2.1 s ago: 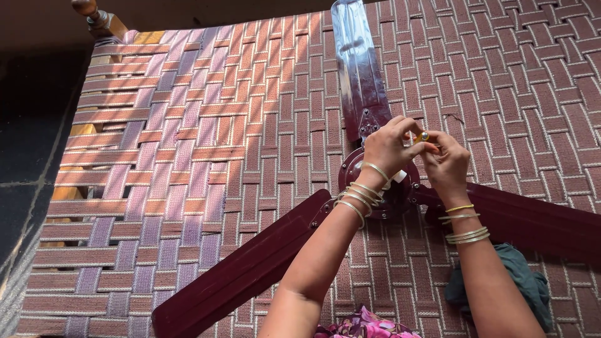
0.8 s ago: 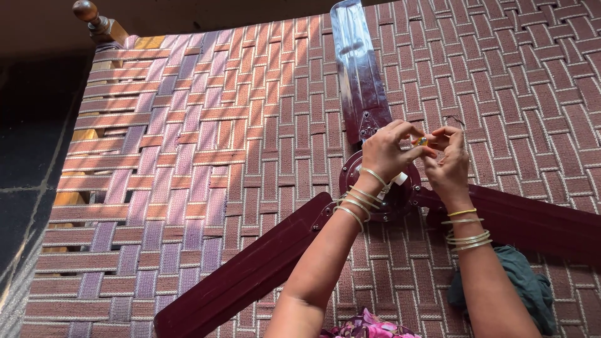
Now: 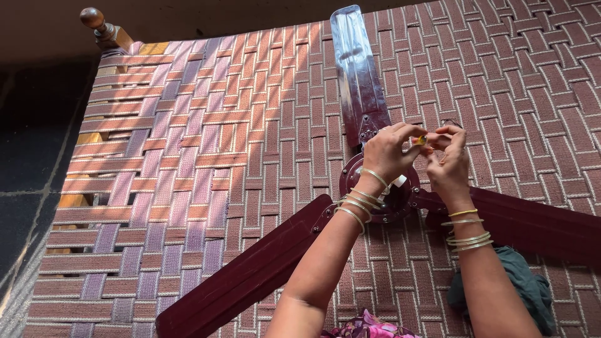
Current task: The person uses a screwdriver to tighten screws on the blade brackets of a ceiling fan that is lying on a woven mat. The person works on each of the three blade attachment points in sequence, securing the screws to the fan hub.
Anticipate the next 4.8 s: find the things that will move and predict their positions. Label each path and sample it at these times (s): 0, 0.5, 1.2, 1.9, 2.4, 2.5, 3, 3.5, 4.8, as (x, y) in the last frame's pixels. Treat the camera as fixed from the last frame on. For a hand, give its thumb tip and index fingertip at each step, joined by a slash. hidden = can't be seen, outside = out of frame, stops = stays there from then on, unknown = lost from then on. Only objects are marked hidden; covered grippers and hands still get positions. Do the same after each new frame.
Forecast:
yellow screwdriver: (420, 141) (424, 141) (426, 142) (428, 144) (383, 135) (368, 150) (347, 205) (356, 208) (357, 208)
left hand: (426, 145)/(425, 134) (424, 145)/(425, 134) (428, 148)/(427, 131) (429, 149)/(426, 128) (369, 130)/(373, 116) (354, 143)/(358, 132) (328, 196)/(329, 190) (347, 200)/(345, 196) (347, 200)/(345, 195)
right hand: (427, 149)/(440, 131) (422, 151)/(440, 131) (425, 149)/(440, 131) (427, 150)/(441, 132) (415, 157)/(413, 155) (407, 164)/(409, 160) (414, 160)/(412, 156) (413, 163)/(410, 161) (426, 154)/(425, 150)

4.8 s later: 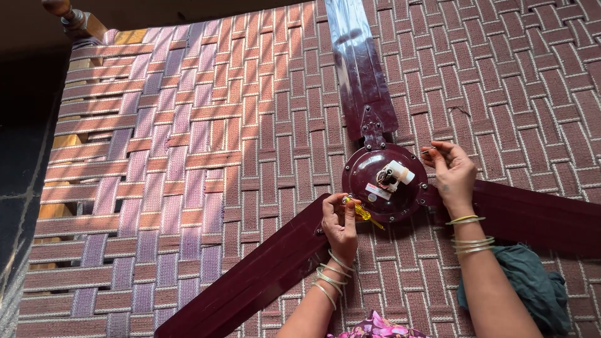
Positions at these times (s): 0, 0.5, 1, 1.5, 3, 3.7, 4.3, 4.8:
yellow screwdriver: (362, 211) (361, 211) (361, 211) (361, 211) (362, 212) (361, 211) (415, 139) (420, 139)
left hand: (351, 203)/(348, 197) (351, 203)/(348, 197) (351, 202)/(348, 196) (351, 203)/(348, 197) (352, 203)/(349, 197) (351, 203)/(347, 197) (411, 134)/(411, 116) (417, 134)/(417, 118)
right hand: (433, 150)/(431, 145) (414, 159)/(414, 154) (416, 157)/(416, 154) (409, 158)/(421, 163) (414, 155)/(416, 154) (416, 156)/(413, 155) (434, 152)/(428, 146) (430, 153)/(426, 147)

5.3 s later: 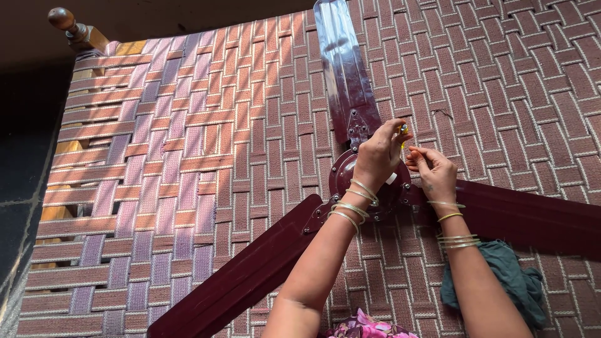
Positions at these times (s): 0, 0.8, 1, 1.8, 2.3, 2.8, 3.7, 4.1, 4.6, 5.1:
yellow screwdriver: (404, 140) (393, 136) (364, 142) (348, 157) (393, 144) (395, 143) (396, 142) (396, 142) (398, 137) (407, 136)
left hand: (404, 136)/(401, 119) (389, 134)/(383, 121) (359, 141)/(352, 130) (344, 158)/(334, 148) (386, 142)/(386, 129) (387, 141)/(389, 126) (393, 139)/(391, 127) (394, 139)/(391, 127) (405, 139)/(396, 129) (411, 141)/(406, 118)
right hand: (414, 154)/(410, 149) (396, 161)/(398, 157) (398, 156)/(398, 155) (400, 158)/(396, 147) (404, 156)/(401, 153) (404, 156)/(401, 153) (401, 158)/(401, 153) (401, 157)/(401, 153) (401, 158)/(403, 152) (404, 143)/(409, 137)

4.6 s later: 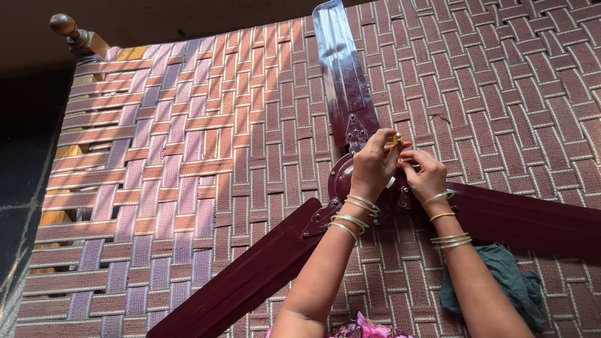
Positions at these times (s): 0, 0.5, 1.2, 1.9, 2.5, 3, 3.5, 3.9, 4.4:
yellow screwdriver: (396, 142) (405, 141) (410, 142) (407, 140) stops
left hand: (403, 144)/(395, 133) (410, 146)/(405, 123) (409, 143)/(413, 129) (411, 141)/(409, 133) stops
right hand: (400, 162)/(402, 156) (403, 147)/(408, 142) (406, 144)/(411, 135) (406, 143)/(426, 128) (408, 144)/(424, 126) (411, 146)/(424, 127) (407, 145)/(420, 127) (401, 145)/(412, 133) (401, 147)/(409, 127)

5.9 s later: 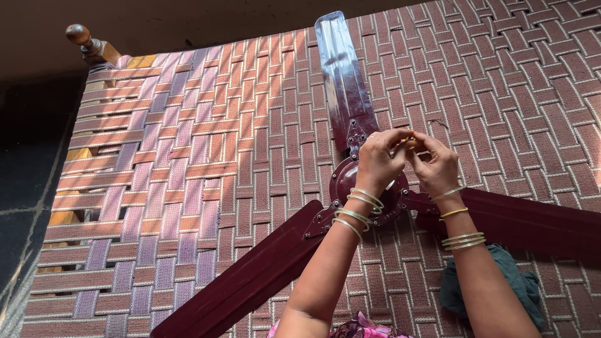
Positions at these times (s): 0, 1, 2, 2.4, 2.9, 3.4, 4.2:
right hand: (406, 149)/(411, 134) (410, 147)/(420, 122) (406, 150)/(414, 128) (405, 149)/(414, 129) (407, 150)/(415, 132) stops

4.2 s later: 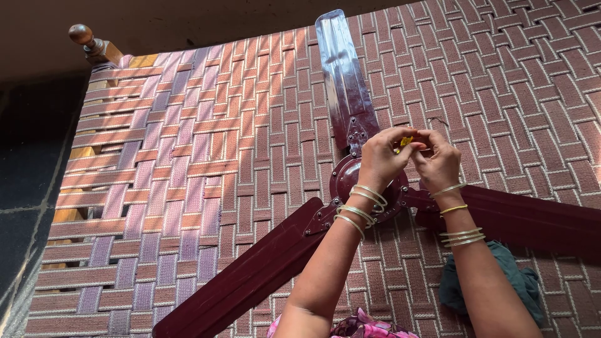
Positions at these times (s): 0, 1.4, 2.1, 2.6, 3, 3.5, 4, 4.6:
yellow screwdriver: (406, 143) (411, 151) (399, 157) (400, 156) (402, 157) (401, 160) (404, 162) (396, 145)
left hand: (413, 143)/(415, 130) (406, 150)/(413, 135) (338, 186)/(325, 175) (326, 182)/(326, 174) (329, 182)/(327, 176) (329, 182)/(326, 175) (329, 182)/(326, 175) (328, 188)/(328, 177)
right hand: (410, 143)/(414, 133) (402, 156)/(409, 142) (411, 153)/(418, 151) (403, 157)/(420, 159) (406, 165)/(420, 157) (415, 164)/(419, 165) (403, 163)/(410, 172) (406, 150)/(413, 153)

